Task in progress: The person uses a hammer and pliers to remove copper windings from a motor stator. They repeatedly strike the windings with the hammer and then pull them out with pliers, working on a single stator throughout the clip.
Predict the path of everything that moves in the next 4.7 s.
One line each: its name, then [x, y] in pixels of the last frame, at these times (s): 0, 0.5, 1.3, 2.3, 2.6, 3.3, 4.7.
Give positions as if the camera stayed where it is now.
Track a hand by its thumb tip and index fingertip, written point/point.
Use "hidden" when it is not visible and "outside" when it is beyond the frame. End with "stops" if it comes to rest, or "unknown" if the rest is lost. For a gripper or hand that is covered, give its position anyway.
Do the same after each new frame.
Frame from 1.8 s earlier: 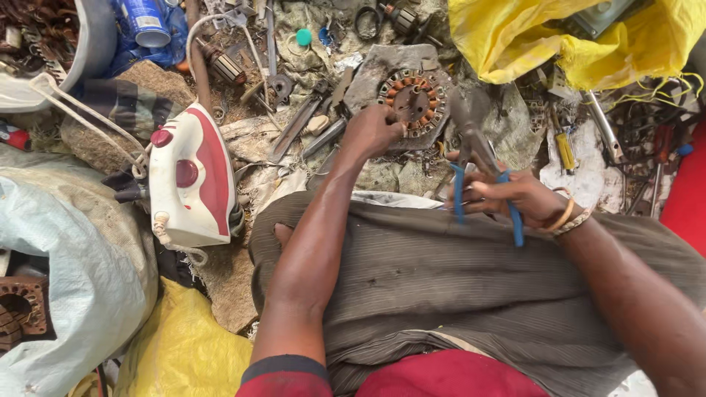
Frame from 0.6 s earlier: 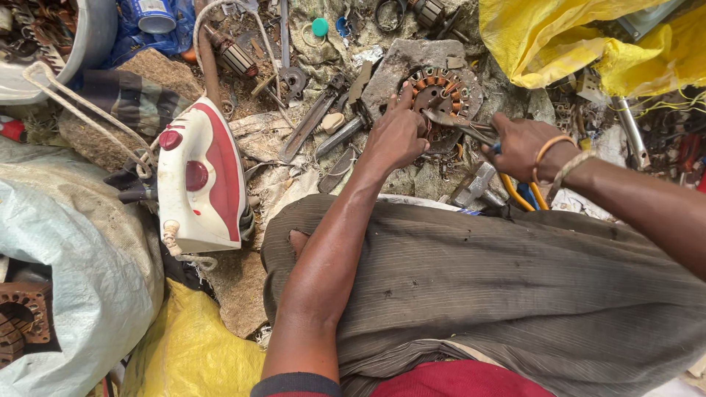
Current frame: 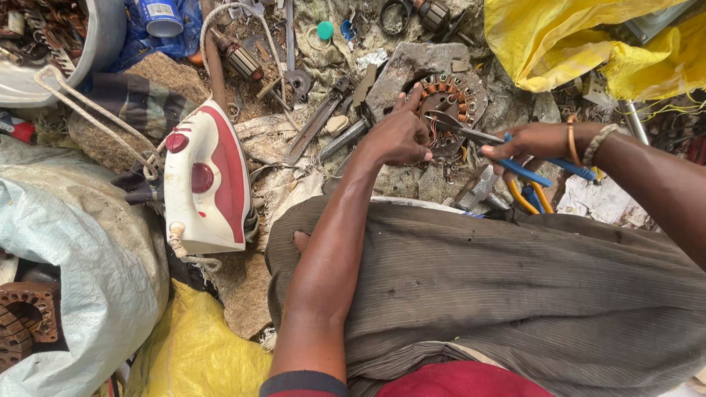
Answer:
blue-handled cutting pliers: [491, 141] [481, 142] [485, 137] [491, 127] [482, 150] [470, 139] [503, 141]
left hand: [424, 161]/[418, 155] [416, 163]/[417, 158] [411, 169]/[416, 160] [409, 177]/[418, 165] [408, 179]/[414, 171] [401, 187]/[407, 179] [414, 120]/[403, 117]
right hand: [479, 154]/[493, 175] [485, 158]/[490, 129] [484, 157]/[491, 125] [514, 155]/[509, 123] [474, 161]/[474, 170] [478, 155]/[478, 132] [500, 170]/[520, 125]

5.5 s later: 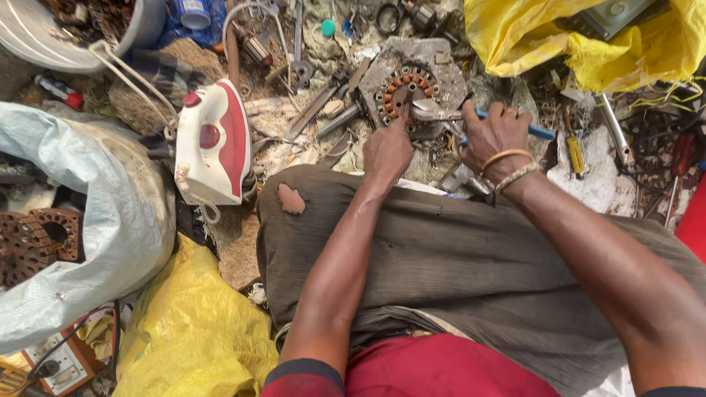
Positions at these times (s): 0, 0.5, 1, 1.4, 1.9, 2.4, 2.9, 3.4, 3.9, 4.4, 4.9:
blue-handled cutting pliers: [461, 121] [474, 143] [541, 119] [554, 157] [593, 167] [553, 151] stops
round stator with copper windings: [409, 98] [398, 97] [398, 97] [398, 97] [398, 97] [415, 104] [404, 109] [404, 112] [407, 113] stops
blue-handled screwdriver: [505, 186] [505, 186] [505, 186] [505, 186] [505, 186] [514, 194] [563, 151] [449, 140] [431, 145] [441, 133] [430, 150]
strand of copper wire: hidden [416, 188] outside hidden hidden hidden hidden hidden hidden hidden hidden
left hand: [396, 135]/[398, 135] [373, 218]/[381, 202] outside outside [410, 338]/[403, 337] [396, 103]/[390, 105] [413, 154]/[403, 85] [423, 158]/[406, 90] [424, 156]/[409, 96] [421, 163]/[414, 95] [425, 157]/[411, 92]
right hand: [466, 137]/[473, 112] [460, 149]/[464, 103] [513, 137]/[534, 93] [547, 176]/[563, 140] [519, 191]/[536, 183] [512, 199]/[521, 182] [551, 163]/[559, 145] [451, 160]/[455, 147] [431, 164]/[432, 148] [446, 146]/[452, 151] [433, 172]/[433, 154]

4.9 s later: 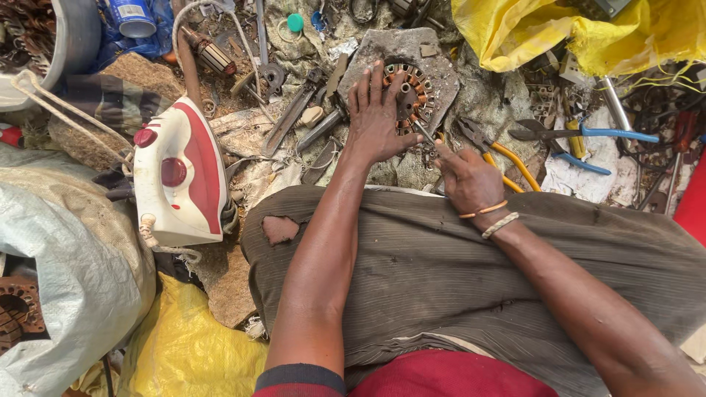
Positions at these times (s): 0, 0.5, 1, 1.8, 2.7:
blue-handled screwdriver: [435, 143] [436, 135] [438, 125] [445, 140] [447, 148]
right hand: [436, 160]/[434, 140] [453, 103]/[443, 110] [444, 145]/[434, 123] [454, 158]/[446, 137] [454, 165]/[448, 146]

